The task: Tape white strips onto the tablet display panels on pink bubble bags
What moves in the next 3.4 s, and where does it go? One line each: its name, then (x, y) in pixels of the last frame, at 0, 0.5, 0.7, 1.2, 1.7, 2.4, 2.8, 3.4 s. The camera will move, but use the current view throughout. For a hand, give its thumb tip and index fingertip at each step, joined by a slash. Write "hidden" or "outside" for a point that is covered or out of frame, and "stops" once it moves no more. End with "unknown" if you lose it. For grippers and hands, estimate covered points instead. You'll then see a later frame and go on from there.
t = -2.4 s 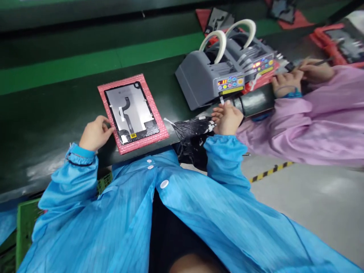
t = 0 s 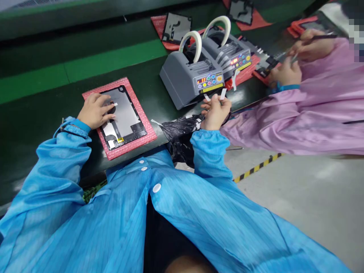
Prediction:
white tape strip: (207, 98) (186, 104) (154, 114) (137, 110) (136, 113) stops
white tape strip: (223, 93) (213, 92) (166, 93) (148, 90) (142, 94) (139, 101) (135, 107) (136, 109)
left hand: (116, 116)/(114, 112) (147, 111)/(145, 103) (154, 113)/(148, 113) (135, 110)/(133, 115) (132, 113)/(131, 117) (128, 104)/(127, 104) (130, 107)/(130, 110) (131, 109)/(130, 113)
right hand: (216, 91)/(213, 99) (188, 104)/(204, 98) (151, 112)/(165, 101) (136, 110)/(146, 97) (138, 113)/(141, 101) (135, 102)/(143, 104) (132, 104)/(140, 107) (137, 109)/(137, 111)

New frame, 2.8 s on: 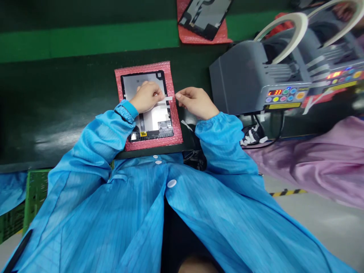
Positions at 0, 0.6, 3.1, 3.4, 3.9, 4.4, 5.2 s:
tablet display panel: (205, 15) (205, 15) hidden (161, 89) (146, 105) (149, 103) (149, 103)
pink bubble bag: (201, 32) (201, 32) (149, 79) (137, 118) (147, 116) (148, 108) (148, 108)
left hand: (162, 97)/(160, 101) (161, 100)/(158, 104) (126, 99)/(128, 93) (125, 126)/(128, 124) (128, 130)/(127, 124) (125, 128)/(120, 117) (119, 117)/(118, 116)

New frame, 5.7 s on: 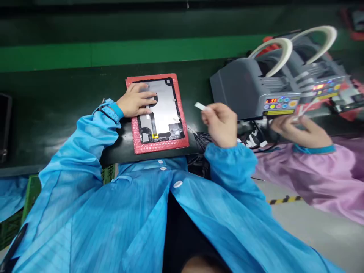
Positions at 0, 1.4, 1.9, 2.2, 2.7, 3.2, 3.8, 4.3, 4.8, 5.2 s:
white tape strip: (200, 106) (158, 96) (158, 96) (158, 96) (158, 96) hidden hidden hidden hidden hidden
white tape strip: hidden (260, 128) (290, 121) (292, 118) (250, 99) (207, 87) (193, 93) (189, 94) (184, 100) (178, 103)
white tape strip: hidden hidden hidden (265, 118) (219, 114) (188, 104) (178, 109) stops
left hand: (150, 114)/(155, 105) (161, 111)/(162, 98) (182, 126)/(185, 116) (186, 120)/(188, 112) (212, 115)/(203, 109) (192, 103)/(178, 108) (176, 106)/(171, 109) (176, 107)/(172, 111) (175, 98)/(171, 99) (171, 102)/(169, 105)
right hand: (205, 107)/(204, 115) (282, 124)/(258, 130) (294, 124)/(273, 123) (283, 114)/(274, 115) (220, 112)/(235, 102) (186, 101)/(200, 92) (177, 107)/(186, 97) (175, 109)/(184, 99) (185, 98)/(187, 105) (179, 101)/(182, 107)

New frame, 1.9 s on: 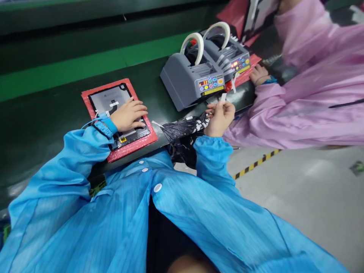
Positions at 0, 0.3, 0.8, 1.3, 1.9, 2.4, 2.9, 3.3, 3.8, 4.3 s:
white tape strip: (223, 98) (224, 95) (183, 89) (152, 87) (147, 94) (145, 96) (139, 102) (137, 106) stops
white tape strip: hidden (208, 100) (165, 107) (141, 105) (139, 110) stops
left hand: (146, 124)/(148, 115) (146, 119)/(148, 111) (161, 109)/(156, 106) (142, 103)/(136, 110) (137, 109)/(135, 112) (137, 110)/(136, 114) (132, 102)/(130, 104) (131, 106)/(131, 109) (133, 106)/(132, 111) (133, 109)/(132, 112)
right hand: (224, 99)/(215, 102) (217, 94)/(214, 96) (165, 105)/(177, 94) (139, 103)/(149, 92) (138, 109)/(144, 99) (138, 112)/(144, 101) (138, 100)/(144, 105) (136, 104)/(141, 108) (136, 107)/(141, 109) (138, 110)/(140, 110)

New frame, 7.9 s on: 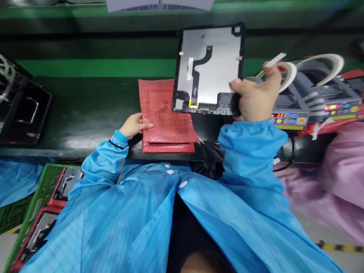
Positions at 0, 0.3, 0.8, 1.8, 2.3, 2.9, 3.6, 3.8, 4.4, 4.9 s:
tablet display panel: (209, 70) (189, 101) (169, 114) stops
pink bubble bag: (163, 112) (156, 118) (166, 124) (168, 117) stops
white tape strip: (276, 59) (240, 94) (206, 102) (169, 102) stops
white tape strip: hidden hidden hidden hidden hidden hidden (272, 134) (277, 133) (302, 135) (250, 107)
white tape strip: hidden hidden hidden hidden hidden hidden hidden hidden (275, 133) (219, 123)
left hand: (157, 129)/(151, 121) (145, 124)/(144, 115) (145, 129)/(146, 118) (160, 119)/(166, 110) (163, 121)/(166, 108) (165, 115)/(167, 103) (197, 135)/(196, 124) (196, 134)/(196, 123) (195, 129)/(195, 121) (219, 123)/(208, 119)
right hand: (231, 84)/(259, 67) (209, 107)/(230, 99) (184, 115)/(198, 106) (172, 102)/(172, 104) (170, 102)/(170, 103) (194, 109)/(201, 122) (285, 132)/(268, 142) (286, 132)/(276, 140) (288, 131)/(288, 138) (220, 122)/(248, 116)

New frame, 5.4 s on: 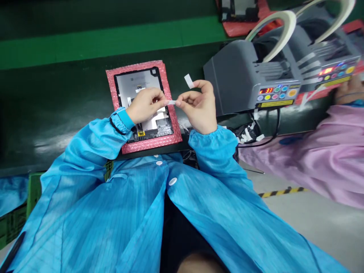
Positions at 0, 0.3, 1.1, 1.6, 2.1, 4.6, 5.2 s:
tablet display panel: (239, 9) (239, 9) (239, 9) (239, 9) (239, 9) (126, 24) (133, 102)
pink bubble bag: (243, 25) (243, 25) (243, 25) (243, 25) (243, 25) (150, 71) (141, 126)
white tape strip: (189, 80) (179, 80) (173, 85) (166, 96) (164, 96) hidden hidden
white tape strip: (172, 102) (166, 101) (165, 105) (165, 104) (165, 104) hidden hidden
left hand: (172, 100)/(163, 106) (163, 98)/(156, 102) (160, 103)/(156, 107) (164, 89)/(159, 93) (162, 93)/(157, 99) (123, 29)/(125, 38) (119, 95)/(117, 102)
right hand: (171, 100)/(191, 89) (166, 100)/(182, 87) (163, 105)/(174, 90) (166, 94)/(170, 98) (162, 93)/(169, 97) (160, 33)/(163, 42) (162, 101)/(167, 101)

